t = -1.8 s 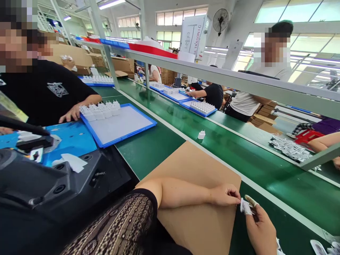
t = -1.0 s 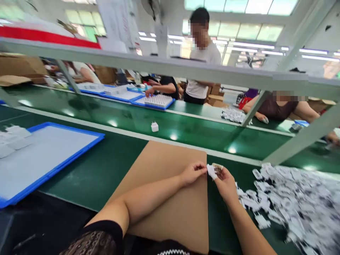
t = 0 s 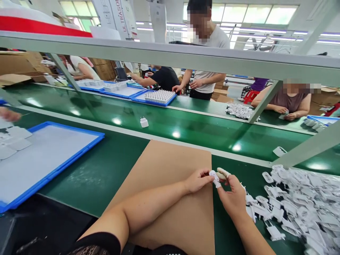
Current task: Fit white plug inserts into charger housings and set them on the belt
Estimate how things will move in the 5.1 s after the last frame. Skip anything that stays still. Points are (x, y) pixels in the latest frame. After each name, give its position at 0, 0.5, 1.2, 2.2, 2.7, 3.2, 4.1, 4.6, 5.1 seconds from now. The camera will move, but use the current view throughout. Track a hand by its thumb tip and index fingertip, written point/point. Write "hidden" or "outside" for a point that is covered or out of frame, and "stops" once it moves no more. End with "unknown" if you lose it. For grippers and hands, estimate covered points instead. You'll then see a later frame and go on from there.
white plug insert: (214, 177) (216, 180) (223, 178) (208, 195) (211, 196) (213, 195) (218, 187) (202, 189) (206, 188)
white charger housing: (280, 152) (280, 152) (280, 152) (280, 152) (280, 152) (242, 145) (214, 200) (198, 193) (204, 194)
left hand: (217, 178)/(217, 178) (216, 178)/(215, 180) (214, 180)/(214, 182) (213, 168)/(210, 169) (212, 159)/(211, 159) (229, 147)/(235, 138) (211, 194)/(210, 183) (211, 191)/(207, 186) (212, 190)/(209, 185)
right hand: (219, 181)/(219, 172) (219, 183)/(215, 175) (220, 186)/(214, 182) (212, 189)/(206, 185) (209, 193)/(202, 188) (208, 199)/(201, 191) (216, 180)/(213, 173) (214, 188)/(205, 183) (210, 183)/(209, 172)

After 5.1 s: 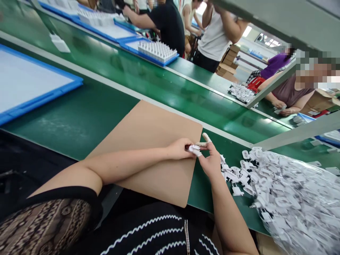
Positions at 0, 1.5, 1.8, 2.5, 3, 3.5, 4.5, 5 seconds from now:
white plug insert: (194, 149) (115, 56) stops
white charger housing: (192, 150) (118, 64) stops
white plug insert: hidden (206, 145) (204, 141) (200, 148) stops
left hand: (197, 155)/(195, 152) (206, 146)/(206, 141) (203, 144)/(204, 140) (203, 146)/(199, 145) (203, 148)/(202, 147) (197, 150)/(201, 147) (202, 149)/(202, 146) (201, 150)/(202, 146)
right hand: (197, 149)/(199, 140) (207, 148)/(210, 137) (204, 148)/(206, 138) (202, 151)/(201, 149) (204, 153)/(202, 151) (203, 152)/(200, 150) (203, 152)/(200, 146) (203, 152)/(199, 146)

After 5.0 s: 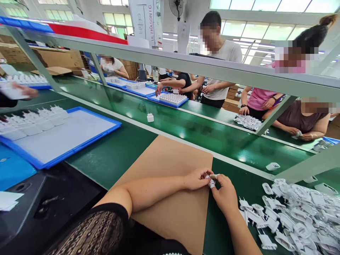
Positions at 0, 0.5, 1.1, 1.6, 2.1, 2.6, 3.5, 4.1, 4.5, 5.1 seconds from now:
white plug insert: (210, 181) (211, 180) (213, 181) (219, 183) (215, 190) (222, 183) (198, 177) (199, 179) (202, 180) (202, 137)
white charger housing: (273, 166) (273, 166) (273, 166) (273, 166) (273, 166) (269, 162) (193, 175) (192, 177) (200, 182) (202, 140)
left hand: (212, 182)/(213, 177) (210, 182)/(213, 177) (214, 182)/(212, 176) (209, 176)/(207, 170) (225, 158)/(236, 149) (225, 156)/(228, 151) (203, 188)/(200, 184) (204, 189)/(199, 185) (205, 189)/(202, 183) (201, 143)/(198, 137)
right hand: (214, 184)/(210, 178) (214, 184)/(210, 178) (214, 184)/(210, 178) (216, 186)/(213, 181) (212, 192)/(209, 187) (216, 185)/(213, 180) (207, 183)/(203, 177) (208, 184)/(203, 181) (208, 185)/(206, 175) (234, 200)/(228, 192)

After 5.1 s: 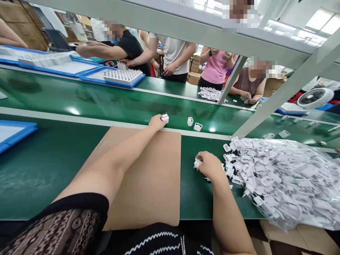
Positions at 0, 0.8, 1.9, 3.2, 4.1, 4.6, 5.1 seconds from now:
white plug insert: (165, 116) (34, 104) stops
white charger housing: (165, 120) (39, 109) stops
white charger housing: (190, 121) (177, 140) (154, 162) (174, 122) (97, 119) stops
white plug insert: (198, 163) (189, 154) (135, 162) (173, 119) (94, 115) stops
white charger housing: (198, 127) (198, 127) (198, 127) (198, 127) (150, 134) (160, 161) (151, 161)
white plug insert: hidden hidden hidden (203, 180) (184, 161) (155, 158) (136, 159)
left hand: (168, 123)/(163, 117) (181, 145)/(177, 137) (181, 166)/(176, 163) (180, 126)/(178, 122) (164, 134)/(159, 129) (179, 168)/(175, 161) (178, 166)/(175, 162)
right hand: (203, 165)/(197, 160) (193, 146)/(191, 145) (183, 161)/(177, 160) (210, 171)/(207, 165) (193, 149)/(193, 145) (178, 154)/(180, 150) (178, 157)/(175, 156)

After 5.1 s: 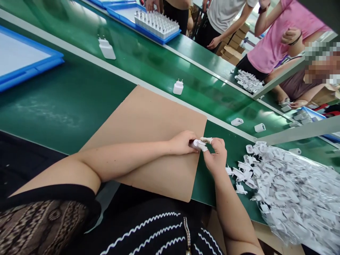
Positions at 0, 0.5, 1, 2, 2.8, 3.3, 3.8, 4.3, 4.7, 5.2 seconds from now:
white charger housing: (194, 144) (194, 144) (201, 150) (132, 71) stops
white plug insert: (199, 143) (198, 144) (204, 149) (120, 41) stops
white charger housing: (237, 122) (237, 122) (237, 122) (216, 108) (210, 161) (201, 152) (191, 151) (186, 150) (192, 156) (211, 171)
white plug insert: hidden hidden hidden (242, 151) (269, 185) (222, 163) (189, 158) (185, 152) (194, 158) (220, 175)
left hand: (199, 152)/(196, 147) (199, 152)/(196, 147) (199, 152)/(197, 147) (216, 112)/(210, 102) (196, 159)/(205, 146) (199, 154)/(200, 147) (199, 155)/(198, 148) stops
right hand: (204, 144)/(201, 141) (204, 146)/(200, 144) (204, 150)/(205, 141) (220, 151)/(216, 143) (218, 147)/(218, 140) (213, 147)/(212, 141) (204, 149)/(204, 143) (205, 149)/(198, 143) stops

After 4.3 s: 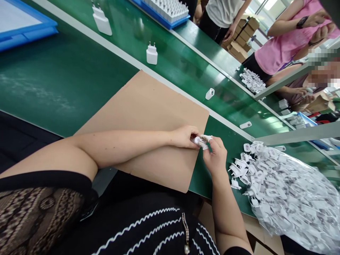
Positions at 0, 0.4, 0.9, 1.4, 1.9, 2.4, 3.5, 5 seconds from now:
white charger housing: (196, 141) (203, 147) (222, 163) (226, 106) (221, 87) stops
white plug insert: (200, 141) (210, 147) (232, 167) (230, 103) (224, 81) stops
white charger housing: (210, 94) (210, 94) (210, 94) (210, 94) (210, 94) (211, 95) (200, 140) (215, 98)
white plug insert: hidden hidden hidden hidden (238, 160) (235, 138) (203, 140) (210, 95)
left hand: (200, 149)/(197, 142) (200, 149)/(198, 142) (201, 150)/(198, 144) (211, 108)/(211, 104) (189, 86)/(192, 71) (200, 102)/(196, 95) (201, 148)/(201, 141) (208, 103)/(206, 100)
right hand: (206, 144)/(200, 138) (207, 144)/(200, 140) (204, 145)/(199, 140) (229, 167)/(241, 163) (237, 164)/(240, 157) (234, 143)/(235, 132) (208, 143)/(207, 136) (228, 150)/(230, 144)

